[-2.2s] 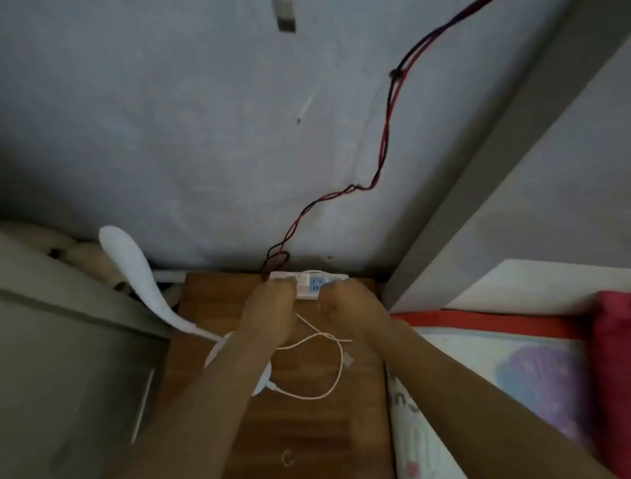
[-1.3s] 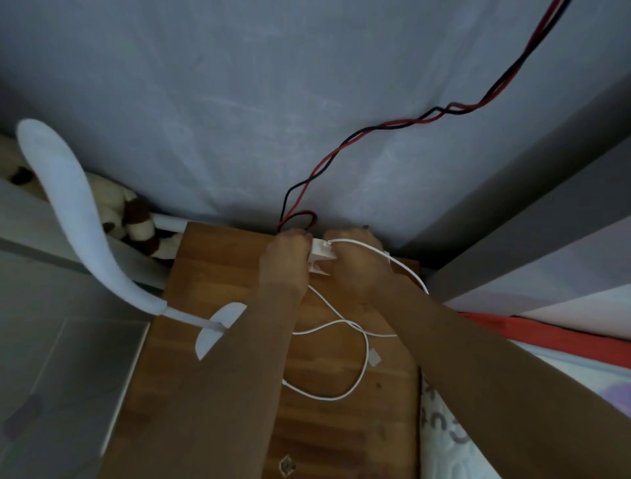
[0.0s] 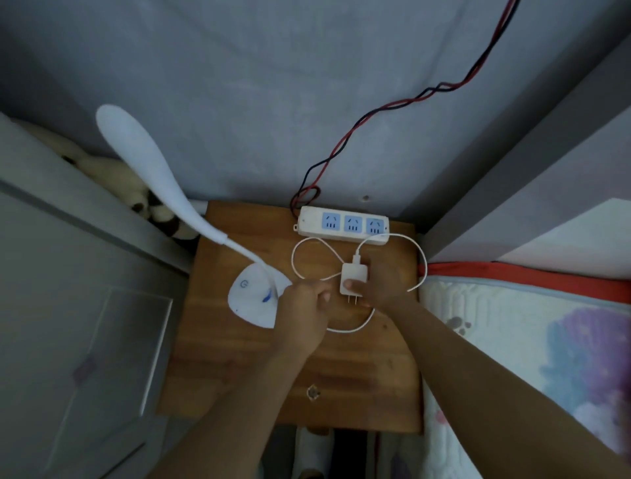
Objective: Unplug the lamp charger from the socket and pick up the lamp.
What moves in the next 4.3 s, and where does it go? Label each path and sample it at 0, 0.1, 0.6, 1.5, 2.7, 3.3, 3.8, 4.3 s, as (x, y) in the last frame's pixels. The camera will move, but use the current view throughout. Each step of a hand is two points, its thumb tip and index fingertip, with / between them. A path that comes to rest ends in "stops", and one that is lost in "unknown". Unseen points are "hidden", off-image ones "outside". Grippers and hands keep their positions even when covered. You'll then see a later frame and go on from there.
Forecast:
white gooseneck desk lamp: (258, 294) (258, 294) (270, 300) (264, 300) (251, 295) stops
white charger with cable: (353, 278) (355, 279) (356, 281) (349, 284) (354, 282) (375, 280) (367, 324) (333, 321)
left hand: (322, 289)/(328, 294) (316, 302)/(324, 302) (278, 310)/(273, 289) (267, 304)/(274, 291) (341, 326)/(337, 307) (315, 303)/(319, 306) (336, 281)/(352, 270) (312, 267)/(329, 276)
right hand: (343, 282)/(358, 258) (346, 284)/(365, 254) (293, 320)/(301, 294) (286, 335)/(303, 338) (343, 284)/(361, 259) (370, 290)/(378, 264) (373, 330)/(363, 311) (370, 294)/(382, 309)

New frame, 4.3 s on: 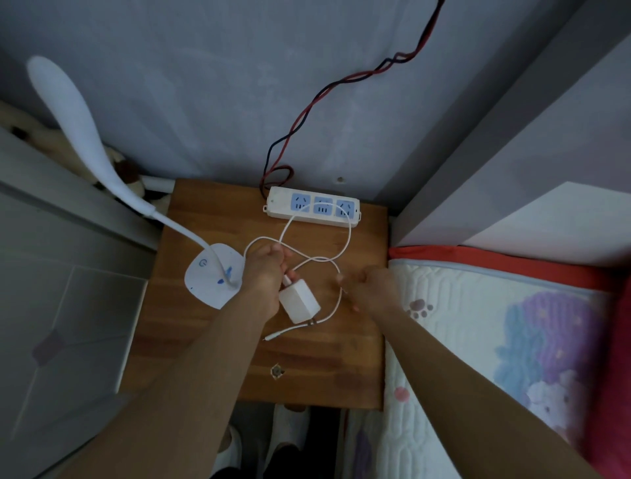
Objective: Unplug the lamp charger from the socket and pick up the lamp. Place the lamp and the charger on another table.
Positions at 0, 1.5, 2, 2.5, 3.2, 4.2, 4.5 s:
white gooseneck desk lamp: (215, 275) (215, 275) (215, 275) (207, 282) outside hidden hidden
white charger with cable: (299, 301) (267, 296) (259, 335) (131, 420) outside hidden hidden
left hand: (278, 247)/(293, 256) (319, 237)/(305, 237) (325, 257)/(318, 295) (218, 333)/(202, 385) unknown
right hand: (337, 275)/(350, 290) (330, 213)/(330, 215) (329, 182)/(320, 213) (219, 295)/(215, 272) outside unknown

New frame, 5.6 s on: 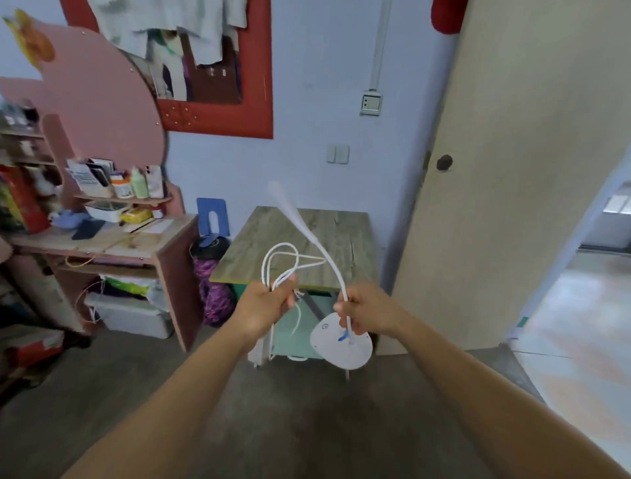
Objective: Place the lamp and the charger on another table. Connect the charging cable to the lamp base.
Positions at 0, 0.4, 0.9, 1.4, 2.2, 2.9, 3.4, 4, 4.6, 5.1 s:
white gooseneck desk lamp: (341, 340) (295, 234) (283, 218) stops
white charger with cable: (260, 346) (252, 227) (253, 207) (256, 202) (281, 194) (317, 199) (321, 203) (314, 205) (319, 211) (318, 194)
left hand: (294, 271)/(291, 307) (275, 192)/(271, 208) (269, 184)/(268, 193) (269, 184)/(268, 192) (295, 169)/(297, 176) (335, 186)/(333, 189) (333, 190)/(335, 192) (325, 217)/(333, 220) (327, 228)/(336, 229) (312, 180)/(316, 178)
right hand: (341, 305)/(346, 315) (299, 214)/(299, 220) (285, 203)/(285, 206) (280, 207)/(281, 209) (299, 186)/(299, 186) (338, 167)/(337, 177) (342, 182)/(341, 183) (356, 163)/(355, 164) (343, 172)/(344, 172) (333, 181)/(331, 174)

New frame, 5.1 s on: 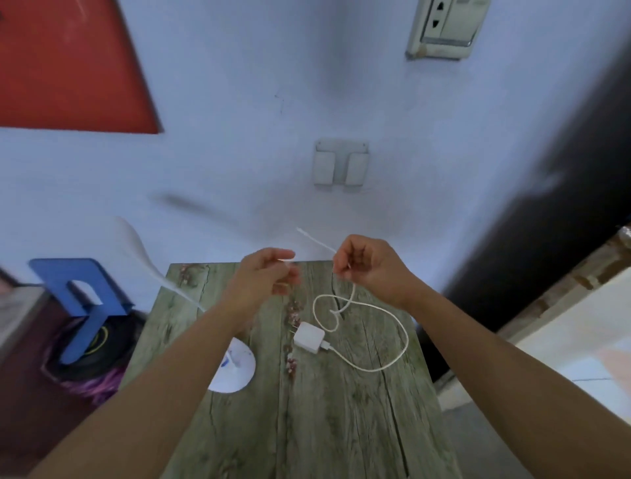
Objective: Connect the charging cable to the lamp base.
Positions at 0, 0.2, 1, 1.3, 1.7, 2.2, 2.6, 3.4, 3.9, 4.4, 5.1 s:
white gooseneck desk lamp: (233, 364) (233, 364) (233, 364) (233, 364) (233, 364) (233, 364) (231, 362) (224, 347) stops
left hand: (287, 268)/(296, 260) (270, 246)/(270, 239) (260, 307)/(258, 297) (255, 312)/(260, 315) (264, 330)/(272, 332) (228, 372)/(224, 373) (241, 362)/(243, 344) (220, 338)/(230, 332) stops
right hand: (345, 277)/(343, 268) (331, 294)/(325, 296) (294, 299)/(285, 303) (299, 299)/(289, 307) (277, 332)/(279, 331) (268, 367)/(273, 368) (263, 369)/(268, 372) (253, 354)/(253, 352) (248, 351)/(246, 349) (246, 354)/(254, 360) (246, 352)/(254, 357)

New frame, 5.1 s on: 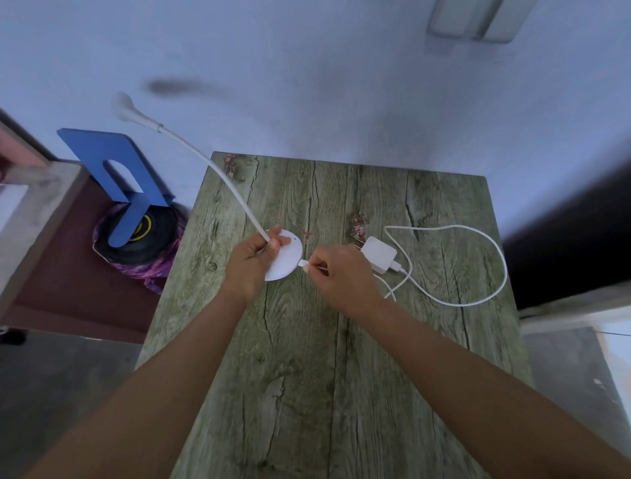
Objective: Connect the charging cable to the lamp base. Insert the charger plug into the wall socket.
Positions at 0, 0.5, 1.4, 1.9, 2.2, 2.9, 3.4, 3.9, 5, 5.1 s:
white gooseneck desk lamp: (281, 254) (276, 255) (268, 241) (279, 237) stops
white charger with cable: (379, 254) (378, 255) (382, 253) (380, 257) (380, 257) (387, 244) (399, 203) (412, 209) (481, 236) (510, 213)
left hand: (277, 242)/(289, 240) (277, 247)/(284, 239) (279, 244)/(268, 232) (349, 217)/(331, 249) (380, 243)/(378, 250) (383, 253)/(389, 230) (402, 219)/(400, 183) (415, 200)/(412, 211) (384, 223)/(397, 225) (385, 238)/(397, 241)
right hand: (309, 261)/(318, 269) (307, 265)/(316, 272) (316, 246)/(314, 249) (388, 224)/(407, 242) (440, 266)/(433, 265) (450, 233)/(446, 223) (429, 235)/(423, 214) (422, 213)/(422, 189) (487, 209)/(469, 210) (522, 181)/(502, 185)

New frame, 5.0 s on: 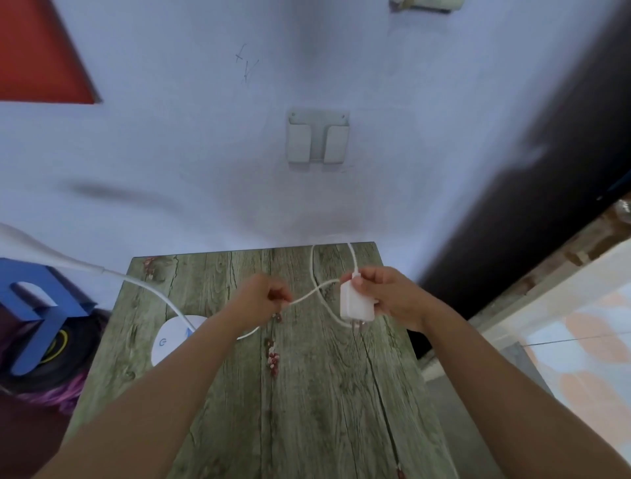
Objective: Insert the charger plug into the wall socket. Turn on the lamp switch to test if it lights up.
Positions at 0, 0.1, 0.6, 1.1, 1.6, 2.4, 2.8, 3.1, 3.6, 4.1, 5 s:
white charger with cable: (356, 301) (372, 280) (395, 218) (425, 203) (422, 100) outside outside outside outside outside outside
left hand: (284, 303)/(294, 303) (287, 316)/(298, 316) (316, 243)/(297, 198) (307, 120)/(320, 126) (319, 141)/(313, 142) (387, 89)/(382, 96) (377, 101)/(371, 109) (382, 94)/(377, 101) (379, 110)/(374, 113) (349, 114)/(352, 112) (359, 113)/(361, 107)
right hand: (352, 281)/(342, 283) (368, 257)/(361, 260) (393, 223)/(378, 197) (420, 198)/(408, 166) (481, 117)/(411, 65) outside outside outside outside (321, 186)/(315, 182) (335, 184)/(337, 198)

